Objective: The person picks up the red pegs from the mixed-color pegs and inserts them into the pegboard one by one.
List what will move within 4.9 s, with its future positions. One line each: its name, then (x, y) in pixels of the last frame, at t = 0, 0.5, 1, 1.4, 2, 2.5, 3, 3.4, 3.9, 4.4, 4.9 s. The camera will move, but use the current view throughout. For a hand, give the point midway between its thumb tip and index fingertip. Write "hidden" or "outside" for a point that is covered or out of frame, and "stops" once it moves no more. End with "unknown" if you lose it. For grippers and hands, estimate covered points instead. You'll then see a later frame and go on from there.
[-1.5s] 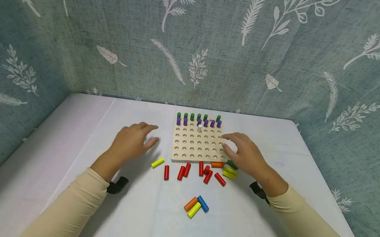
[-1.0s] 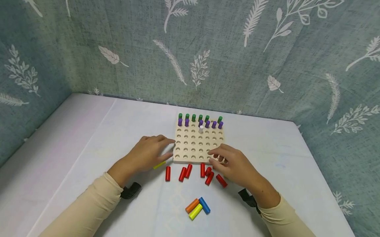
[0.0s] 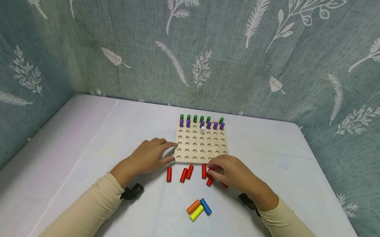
red peg: (211, 170) (211, 169) (218, 159) (223, 155) (227, 156) stops
right hand: (203, 171) (206, 165) (213, 156) (218, 152) (221, 151) (222, 152) (221, 154) (220, 154) stops

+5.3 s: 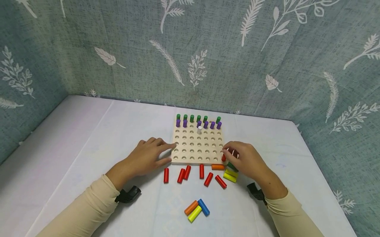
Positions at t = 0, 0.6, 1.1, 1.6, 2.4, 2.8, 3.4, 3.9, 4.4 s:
red peg: (221, 182) (221, 182) (221, 182) (221, 182) (220, 182) (219, 179) (219, 170) (219, 161) (221, 156)
right hand: (217, 152) (212, 162) (210, 169) (210, 175) (208, 180) (209, 179) (209, 173) (211, 164) (212, 156)

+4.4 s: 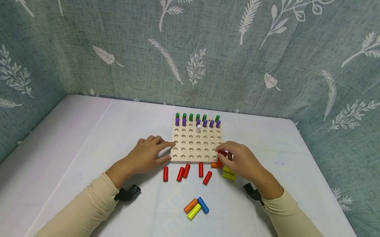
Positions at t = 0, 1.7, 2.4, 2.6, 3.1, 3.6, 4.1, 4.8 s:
right hand: (211, 154) (209, 155) (210, 156) (210, 157) (209, 157) (209, 156) (205, 160) (200, 172)

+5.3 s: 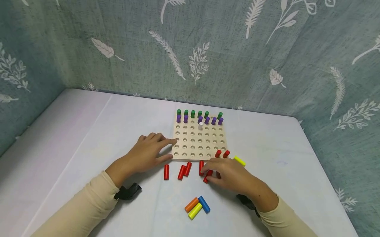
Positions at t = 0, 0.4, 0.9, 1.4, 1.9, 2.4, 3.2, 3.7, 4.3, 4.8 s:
red peg: (208, 176) (208, 176) (209, 178) (210, 178) (210, 176) (211, 172) (213, 165) (213, 159) (212, 157) (212, 155)
right hand: (200, 178) (200, 178) (200, 179) (200, 179) (199, 176) (200, 174) (202, 167) (204, 160) (206, 157) (206, 156)

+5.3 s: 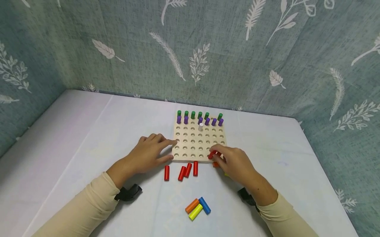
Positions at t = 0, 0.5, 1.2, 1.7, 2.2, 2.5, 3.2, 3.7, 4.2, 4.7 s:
right hand: (206, 155) (206, 155) (205, 155) (205, 156) (201, 154) (195, 155) (190, 164) (189, 167) (189, 170) (189, 172)

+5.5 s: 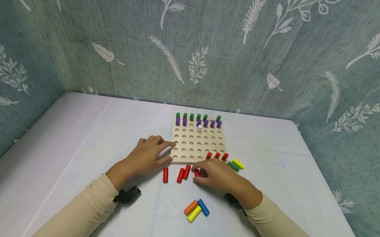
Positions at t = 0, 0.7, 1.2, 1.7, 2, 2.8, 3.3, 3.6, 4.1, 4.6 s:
red peg: (197, 174) (198, 173) (199, 167) (201, 162) (202, 158) stops
right hand: (187, 176) (188, 176) (190, 170) (192, 163) (193, 159) (197, 156) stops

